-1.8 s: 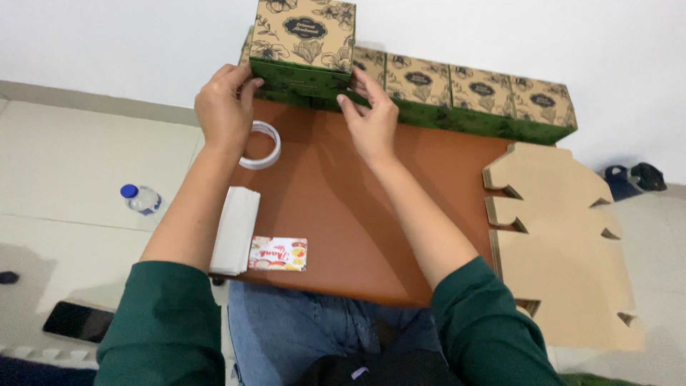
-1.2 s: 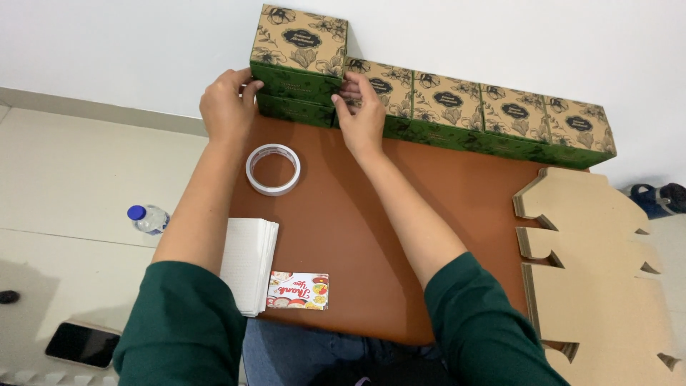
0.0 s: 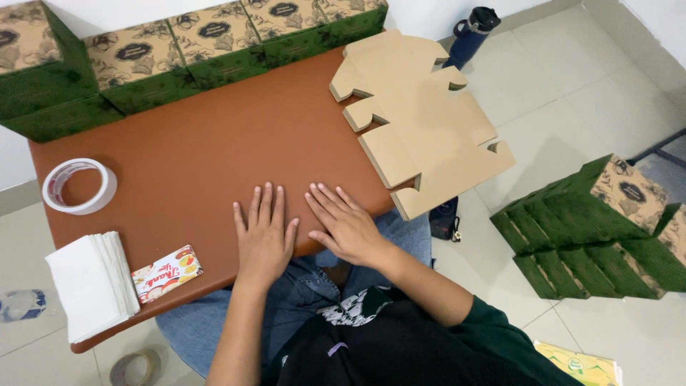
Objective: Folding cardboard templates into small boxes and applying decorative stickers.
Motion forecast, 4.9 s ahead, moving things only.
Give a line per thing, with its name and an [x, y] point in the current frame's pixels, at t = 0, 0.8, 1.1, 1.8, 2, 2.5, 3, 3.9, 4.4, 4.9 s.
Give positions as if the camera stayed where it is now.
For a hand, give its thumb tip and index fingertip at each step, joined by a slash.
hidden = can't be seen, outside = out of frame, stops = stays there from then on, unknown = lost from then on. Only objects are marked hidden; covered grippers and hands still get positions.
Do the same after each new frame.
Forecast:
die-cut cardboard box template: [418, 118] [418, 118] [398, 107] [404, 108] [402, 103] [395, 97] [297, 166] [235, 180] [237, 179] [246, 197]
left hand: [297, 221]/[282, 190] [406, 199]/[395, 178] [424, 170]/[407, 162] [419, 193]/[414, 166] [421, 185]/[417, 155] [409, 152]/[424, 153] [256, 259]/[271, 250] [241, 256]/[233, 226] [248, 255]/[217, 221] [217, 301]/[226, 262]
right hand: [309, 234]/[306, 195] [433, 189]/[432, 152] [436, 185]/[434, 154] [442, 181]/[436, 158] [444, 161]/[434, 155] [470, 151]/[457, 133] [358, 207]/[344, 201] [274, 253]/[262, 208] [257, 280]/[240, 222] [319, 231]/[292, 215]

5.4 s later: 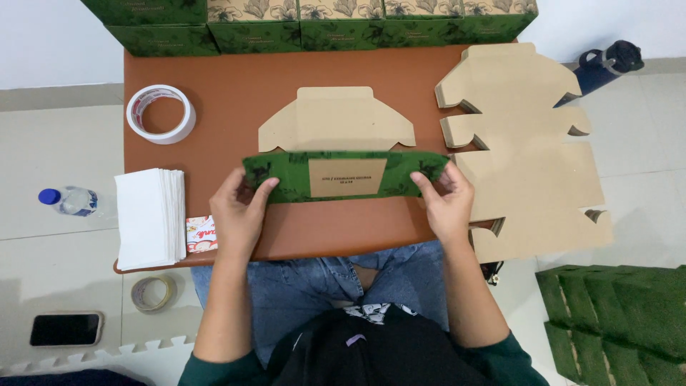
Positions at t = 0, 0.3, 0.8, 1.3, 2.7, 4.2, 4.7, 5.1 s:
die-cut cardboard box template: [341, 155] [339, 151] [336, 148] [334, 142] [351, 134] [342, 140] stops
left hand: [279, 182]/[268, 175] [281, 171]/[261, 149] [339, 171]/[325, 141] [319, 130]/[307, 101] [275, 153]/[295, 144] [335, 133]/[330, 105] [328, 106]/[317, 81] [305, 106]/[315, 96]
right hand: [411, 178]/[421, 160] [400, 161]/[424, 130] [372, 162]/[378, 132] [334, 145]/[336, 114] [414, 137]/[395, 124] [344, 143]/[343, 112] [348, 108]/[351, 79] [343, 120]/[347, 92]

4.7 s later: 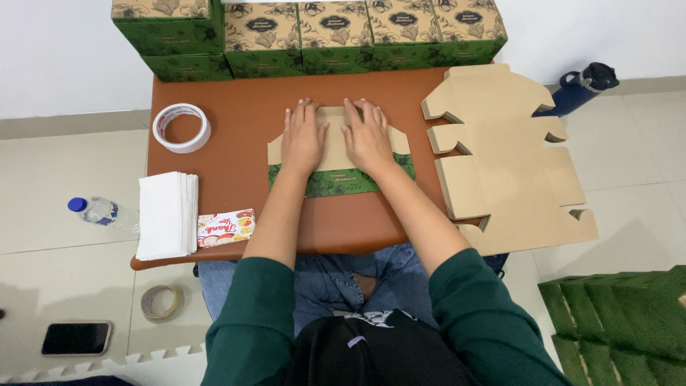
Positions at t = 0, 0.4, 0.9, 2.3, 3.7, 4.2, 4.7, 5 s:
left hand: [326, 126]/[316, 105] [306, 127]/[315, 119] [290, 125]/[274, 91] [320, 134]/[325, 107] [333, 171]/[320, 141] [337, 128]/[321, 104] [339, 123]/[328, 101] [300, 101]/[298, 97]
right hand: [344, 127]/[346, 102] [340, 137]/[343, 114] [304, 149]/[295, 115] [343, 147]/[353, 123] [341, 122]/[351, 101] [342, 126]/[353, 102] [331, 215]/[342, 177] [338, 208]/[344, 181]

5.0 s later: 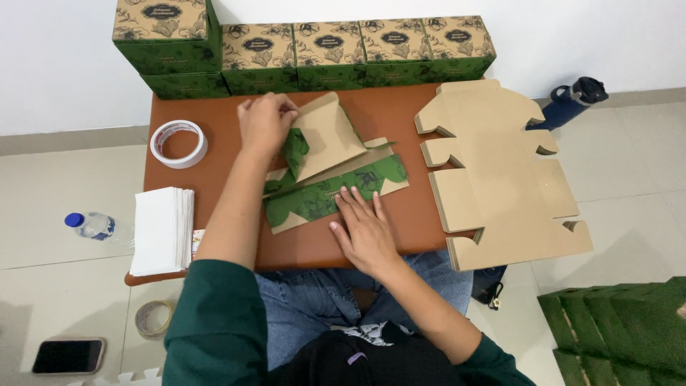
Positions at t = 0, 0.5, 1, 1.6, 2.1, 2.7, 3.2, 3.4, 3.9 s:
die-cut cardboard box template: [330, 166] [287, 177] [284, 182] stops
left hand: [294, 118]/[292, 114] [188, 168]/[186, 171] [179, 193]/[178, 197] [197, 185]/[187, 171] [358, 213]/[375, 197] [355, 204]/[370, 170] [352, 208]/[369, 185] [345, 204]/[366, 183] [321, 262]/[325, 207]
right hand: [331, 225]/[337, 198] [333, 194]/[344, 169] [377, 177]/[375, 164] [389, 203]/[389, 186] [389, 244]/[390, 217] [384, 197]/[384, 182] [377, 217]/[362, 207] [372, 211]/[364, 207] [363, 209]/[361, 206]

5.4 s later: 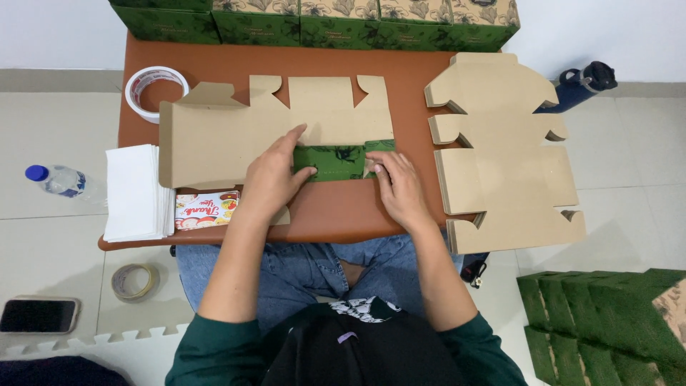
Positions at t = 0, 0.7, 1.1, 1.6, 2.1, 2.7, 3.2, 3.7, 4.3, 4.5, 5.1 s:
die-cut cardboard box template: [282, 137] [283, 131] [276, 129] [280, 127] [305, 120] [306, 126] [307, 139] [303, 139] stops
left hand: [307, 172]/[303, 125] [286, 163]/[310, 152] [260, 165]/[288, 138] [251, 222]/[269, 198] [297, 194]/[293, 160] [303, 190]/[290, 163] [342, 184]/[307, 147] [354, 198]/[333, 161] [345, 205]/[349, 166] [356, 207]/[356, 168] [359, 206]/[366, 187]
right hand: [378, 166]/[366, 159] [324, 193]/[314, 175] [288, 176]/[296, 177] [290, 174]/[294, 170] [303, 168]/[300, 163] [393, 199]/[422, 161] [346, 234]/[353, 203] [397, 186]/[420, 165] [374, 225]/[371, 199] [378, 203]/[364, 181] [368, 201]/[378, 163]

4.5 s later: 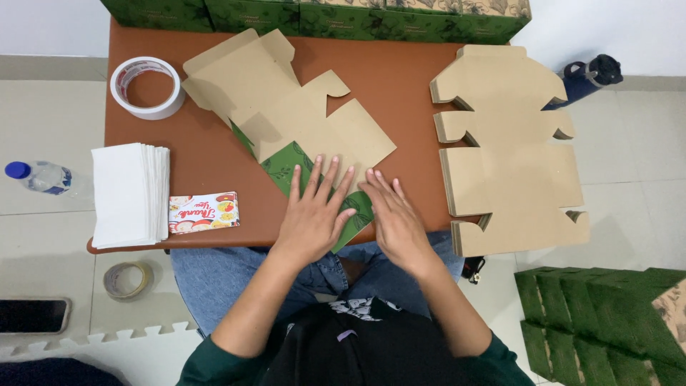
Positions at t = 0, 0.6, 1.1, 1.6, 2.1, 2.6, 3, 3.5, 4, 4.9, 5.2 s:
die-cut cardboard box template: [295, 134] [297, 136] [291, 135] [287, 132] [288, 133] [285, 134] [285, 133] [284, 138] [312, 123] [309, 116] [310, 115]
left hand: [354, 209]/[353, 169] [356, 208]/[363, 188] [351, 205]/[332, 147] [356, 206]/[327, 161] [356, 205]/[328, 162] [356, 205]/[327, 164] [356, 203]/[327, 161] [331, 189]/[322, 150] [313, 189]/[334, 165] [329, 165]/[329, 168] [329, 171]/[330, 172]
right hand: [376, 205]/[361, 182] [365, 203]/[376, 164] [360, 202]/[352, 176] [343, 165]/[331, 142] [329, 141]/[320, 113] [327, 140]/[311, 111] [314, 118]/[298, 88] [354, 216]/[366, 168] [426, 153]/[445, 118] [349, 193]/[350, 189] [343, 192]/[345, 191]

